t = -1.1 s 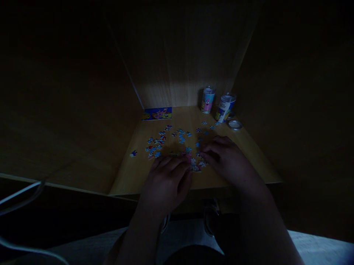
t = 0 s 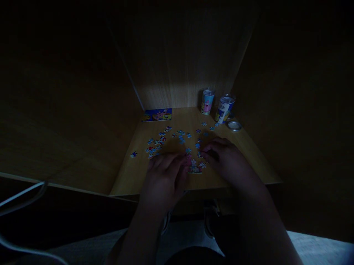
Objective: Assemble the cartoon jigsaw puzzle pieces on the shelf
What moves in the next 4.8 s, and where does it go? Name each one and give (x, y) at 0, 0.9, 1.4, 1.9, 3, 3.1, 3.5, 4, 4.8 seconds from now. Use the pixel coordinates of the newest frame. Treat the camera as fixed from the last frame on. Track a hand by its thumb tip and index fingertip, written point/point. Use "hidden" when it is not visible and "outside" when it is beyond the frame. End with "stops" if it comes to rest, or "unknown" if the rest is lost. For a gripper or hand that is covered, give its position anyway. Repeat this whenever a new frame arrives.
pink and blue puzzle piece: (199, 155) (184, 156) stops
left hand: (185, 168)/(188, 159) (181, 170)/(185, 168) (180, 169)/(184, 169) (180, 170)/(183, 172) (182, 172)/(186, 170) (182, 172)/(187, 169) (181, 170)/(185, 170) (181, 171)/(184, 172) (183, 173)/(187, 174)
right hand: (204, 154)/(204, 155) (190, 161)/(187, 160) (187, 166)/(185, 166) (188, 165)/(186, 166) (193, 160)/(185, 158) (192, 160)/(185, 161) (192, 163)/(186, 168) (192, 163)/(186, 169) (190, 155)/(189, 156)

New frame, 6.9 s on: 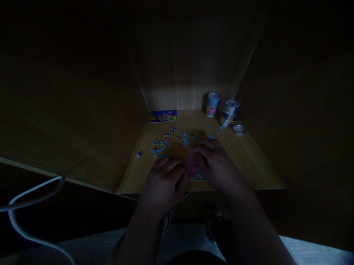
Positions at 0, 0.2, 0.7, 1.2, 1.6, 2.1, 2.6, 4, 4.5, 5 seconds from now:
yellow puzzle piece: hidden hidden hidden (157, 165) (163, 158) (174, 163) (177, 164) hidden hidden hidden
left hand: (186, 172)/(188, 174) (168, 164)/(172, 165) (158, 165)/(160, 164) (152, 165)/(158, 164) (158, 161)/(160, 158) (169, 163)/(177, 161) (172, 165)/(177, 164) (180, 168)/(183, 168) (189, 174)/(191, 176) (194, 177)/(193, 180)
right hand: (199, 155)/(192, 156) (207, 152)/(198, 150) (208, 151)/(199, 149) (206, 151)/(198, 151) (205, 153)/(197, 152) (192, 166)/(187, 171) (189, 169)/(187, 174) (202, 154)/(193, 153) (198, 155)/(193, 157) (190, 157)/(195, 157)

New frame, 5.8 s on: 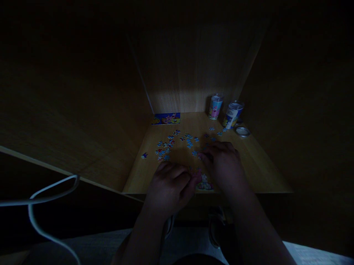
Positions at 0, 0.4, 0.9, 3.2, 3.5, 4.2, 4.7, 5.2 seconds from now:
blue multicolored puzzle piece: hidden hidden hidden (207, 156) (207, 156) (207, 159) (204, 163) (198, 167)
left hand: (196, 177)/(192, 185) (195, 177)/(192, 182) (191, 173)/(192, 177) unknown
right hand: (201, 155)/(203, 157) (200, 157)/(202, 156) (204, 151)/(204, 151) (212, 158)/(211, 158) (211, 159)/(209, 159) (210, 159)/(209, 159) (208, 161)/(205, 164) (202, 166)/(199, 168)

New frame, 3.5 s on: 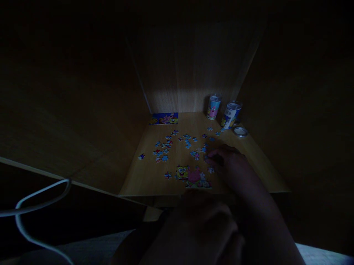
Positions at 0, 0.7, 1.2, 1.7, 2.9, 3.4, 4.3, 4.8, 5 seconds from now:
blue multicolored puzzle piece: (205, 158) (205, 159) (203, 163) (197, 167) (197, 166) (196, 165) (197, 165) (198, 163) (200, 167)
right hand: (210, 160)/(208, 159) (209, 160)/(207, 160) (207, 162)/(204, 164) (201, 167)/(198, 169) (199, 169)/(197, 168) (197, 169)/(196, 167) (199, 166)/(198, 168) (205, 165)/(196, 166) (207, 166)/(199, 169)

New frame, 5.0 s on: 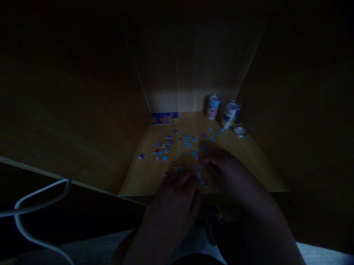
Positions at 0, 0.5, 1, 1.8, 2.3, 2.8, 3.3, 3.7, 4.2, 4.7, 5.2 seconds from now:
blue multicolored puzzle piece: (200, 166) (199, 165) (200, 165) (196, 166) (195, 165) (195, 165) (197, 163) (211, 162) (211, 162) (211, 162) (203, 163)
left hand: (196, 193)/(203, 188) (195, 193)/(202, 186) (195, 193)/(202, 187) (196, 193)/(202, 185) (196, 193)/(202, 186) (196, 192)/(203, 185) (196, 193)/(203, 186) (196, 192)/(203, 186) (195, 188)/(201, 180) (197, 194)/(205, 181) (198, 196)/(205, 184)
right hand: (207, 166)/(198, 168) (203, 167)/(200, 169) (205, 170)/(202, 170) (199, 167)/(196, 168) (199, 167)/(197, 168) (198, 167)/(198, 170) (197, 167)/(198, 166) (225, 150)/(224, 151) (218, 155)/(215, 155) (212, 161)/(213, 161) (208, 162)/(205, 163)

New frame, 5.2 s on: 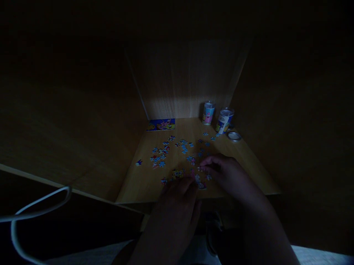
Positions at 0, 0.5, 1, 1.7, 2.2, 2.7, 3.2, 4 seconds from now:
blue multicolored puzzle piece: (200, 169) (196, 170) (199, 164) (223, 164) (222, 162) (222, 159) stops
pink and white patterned puzzle piece: (209, 177) (209, 177) (209, 177) (209, 177) (209, 177) (206, 178) (194, 173) (195, 173)
right hand: (204, 167)/(201, 169) (201, 171)/(196, 173) (205, 164)/(201, 165) (226, 163)/(221, 163) (217, 167)/(213, 167) (210, 177)/(209, 179) (198, 173)/(195, 175) (197, 173)/(192, 178)

